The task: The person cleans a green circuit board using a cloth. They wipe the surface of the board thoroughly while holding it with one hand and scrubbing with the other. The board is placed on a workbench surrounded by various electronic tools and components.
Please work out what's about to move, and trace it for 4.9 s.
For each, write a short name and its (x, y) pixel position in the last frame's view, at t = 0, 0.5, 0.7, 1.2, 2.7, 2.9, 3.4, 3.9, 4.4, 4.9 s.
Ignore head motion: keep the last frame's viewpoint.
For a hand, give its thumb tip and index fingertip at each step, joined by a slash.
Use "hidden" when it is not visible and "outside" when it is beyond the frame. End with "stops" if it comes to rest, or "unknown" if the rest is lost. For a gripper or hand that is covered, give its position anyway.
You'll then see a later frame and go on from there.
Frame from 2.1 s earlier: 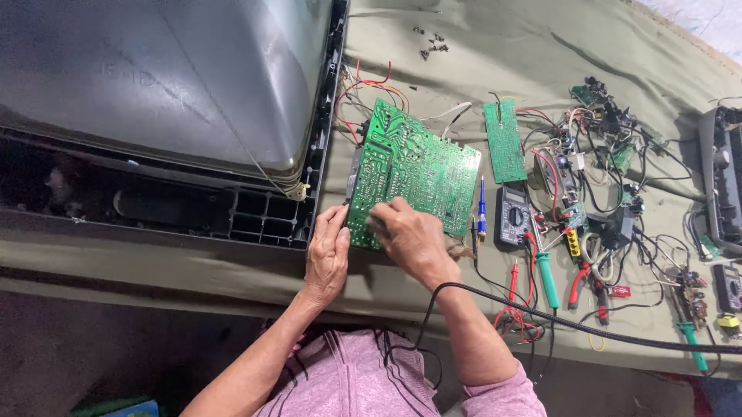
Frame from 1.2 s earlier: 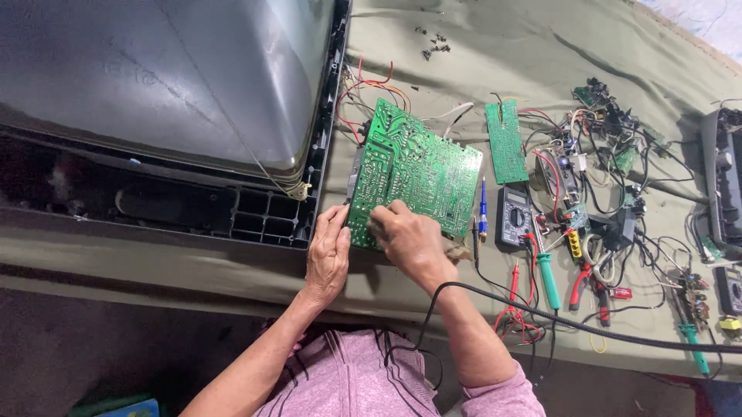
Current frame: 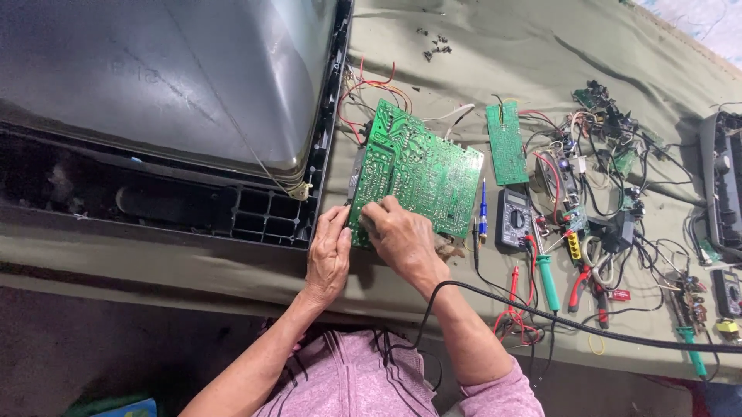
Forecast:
brownish-grey cloth: (370, 225) (369, 218) (364, 220) (400, 233) (377, 234) (375, 236) (415, 234) (422, 245) (414, 234) (408, 233)
right hand: (370, 228)/(369, 218) (369, 229)/(366, 210) (366, 227)/(363, 212) (397, 242)/(395, 223) (375, 240)/(372, 224) (372, 241)/(370, 228) (409, 241)/(406, 221) (416, 251)/(415, 233) (409, 242)/(408, 224) (406, 244)/(403, 224)

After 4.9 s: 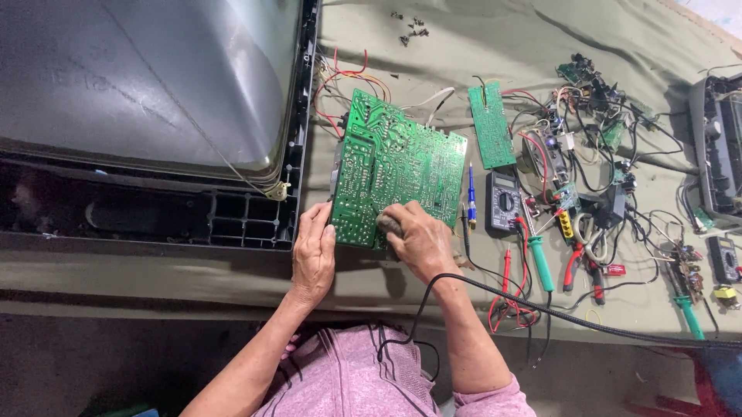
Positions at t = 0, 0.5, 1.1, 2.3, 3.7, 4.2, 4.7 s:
large green circuit board: (398, 176) (396, 175) (397, 173) (401, 175) (406, 179) (413, 179) (413, 179)
brownish-grey cloth: (391, 226) (384, 235) (385, 230) (379, 242) (457, 241) (444, 253) (443, 251)
left hand: (329, 227)/(334, 203) (328, 226)/(333, 203) (328, 226)/(333, 202) (330, 226)/(335, 203) (337, 243)/(332, 213) unknown
right hand: (390, 236)/(386, 216) (382, 243)/(378, 224) (382, 242)/(379, 224) (378, 253)/(376, 232) (451, 216)/(451, 204) (442, 242)/(445, 233) (441, 247)/(447, 236)

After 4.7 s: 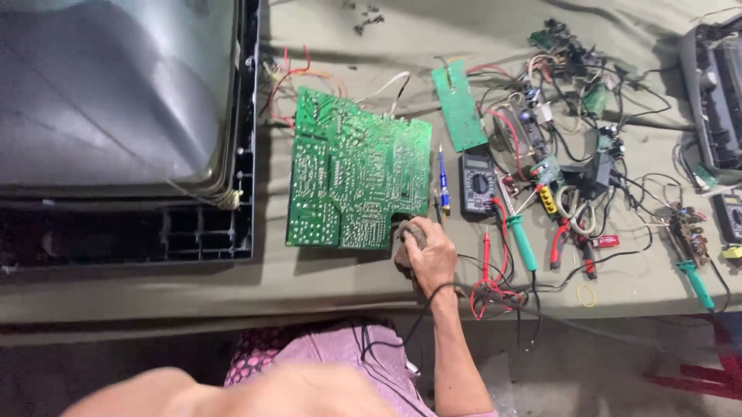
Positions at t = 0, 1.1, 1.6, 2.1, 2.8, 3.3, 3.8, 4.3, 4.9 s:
brownish-grey cloth: (409, 241) (413, 180) (422, 183) (420, 181) (417, 177) (420, 177) (418, 176) (418, 172) (413, 168)
left hand: (478, 309)/(507, 284) (299, 248)/(279, 217) (292, 246)/(280, 215) stops
right hand: (407, 236)/(412, 224) (407, 177)/(411, 167) (417, 180)/(421, 168) (415, 177)/(420, 169) (413, 174)/(419, 165) (415, 174)/(420, 167) (413, 173)/(420, 168) (417, 168)/(419, 164) (414, 168)/(416, 158)

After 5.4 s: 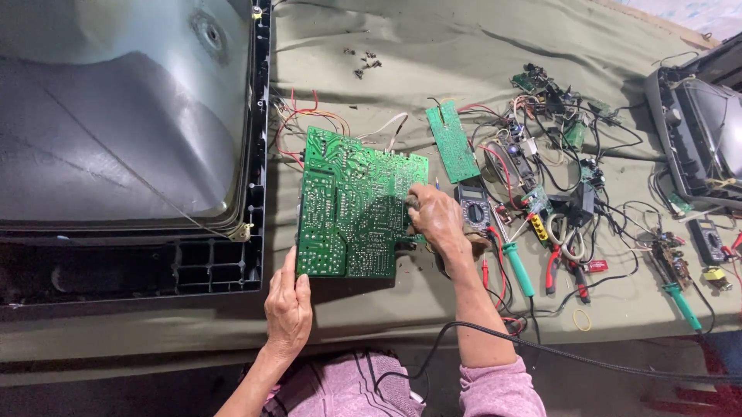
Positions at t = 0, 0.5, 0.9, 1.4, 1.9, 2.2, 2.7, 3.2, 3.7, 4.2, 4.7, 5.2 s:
brownish-grey cloth: (414, 205) (421, 199) (422, 206) (426, 195) (441, 197) (431, 203) (434, 213) (439, 208) (434, 194) (437, 176) (442, 185) (440, 201)
right hand: (412, 206)/(415, 200) (417, 201)/(419, 196) (420, 206)/(424, 201) (425, 195)/(429, 188) (437, 196)/(441, 192) (431, 201)/(435, 194) (432, 217)/(436, 209) (435, 209)/(440, 202) (431, 196)/(436, 188) (436, 171)/(442, 170) (440, 183)/(445, 176) (436, 204)/(437, 197)

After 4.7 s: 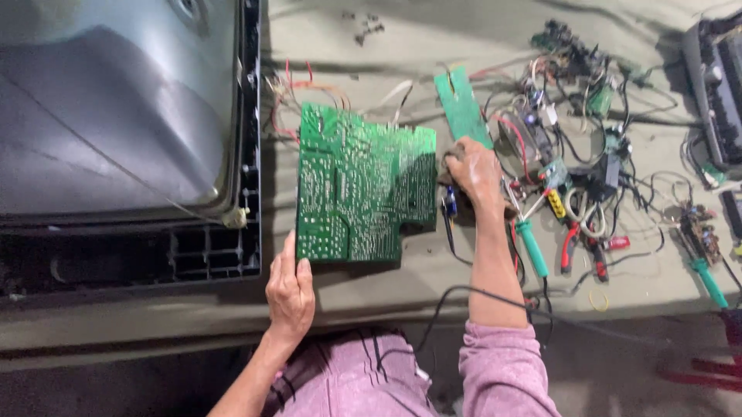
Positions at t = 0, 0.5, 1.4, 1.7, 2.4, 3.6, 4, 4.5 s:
brownish-grey cloth: (450, 161) (448, 179) (450, 226) (445, 221) (409, 238) (406, 244) (404, 242) (403, 236)
right hand: (448, 159)/(453, 151) (444, 182)/(445, 175) (445, 222)/(448, 217) (437, 224)/(444, 217) (404, 236)/(407, 224) (403, 245)/(407, 233) (399, 245)/(402, 231) (401, 237)/(404, 226)

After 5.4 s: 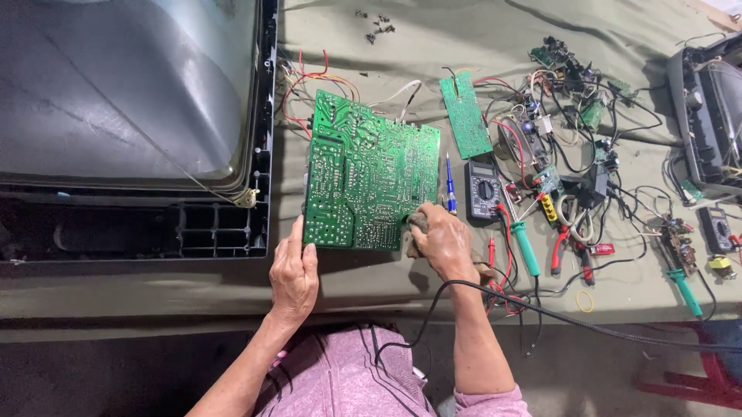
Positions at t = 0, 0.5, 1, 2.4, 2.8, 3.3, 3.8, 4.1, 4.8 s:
large green circuit board: (372, 175) (372, 172) (372, 174) (391, 176) (391, 175) (389, 171) (376, 158) (368, 152) (368, 155)
brownish-grey cloth: (416, 227) (412, 232) (431, 256) (427, 260) (431, 254) (434, 254) (445, 154) (417, 138) (408, 140)
left hand: (310, 244)/(301, 218) (309, 244)/(301, 218) (308, 242)/(302, 214) (320, 190)/(323, 179) (323, 189)/(324, 177) (319, 186)/(320, 175) (308, 186)/(309, 166) (302, 192)/(304, 166) (300, 195)/(304, 168)
right hand: (412, 228)/(417, 217) (407, 236)/(411, 224) (417, 244)/(417, 229) (419, 244)/(413, 237) (425, 240)/(417, 231) (430, 242)/(421, 229) (441, 151)/(440, 139) (418, 138)/(421, 126) (408, 138)/(412, 134)

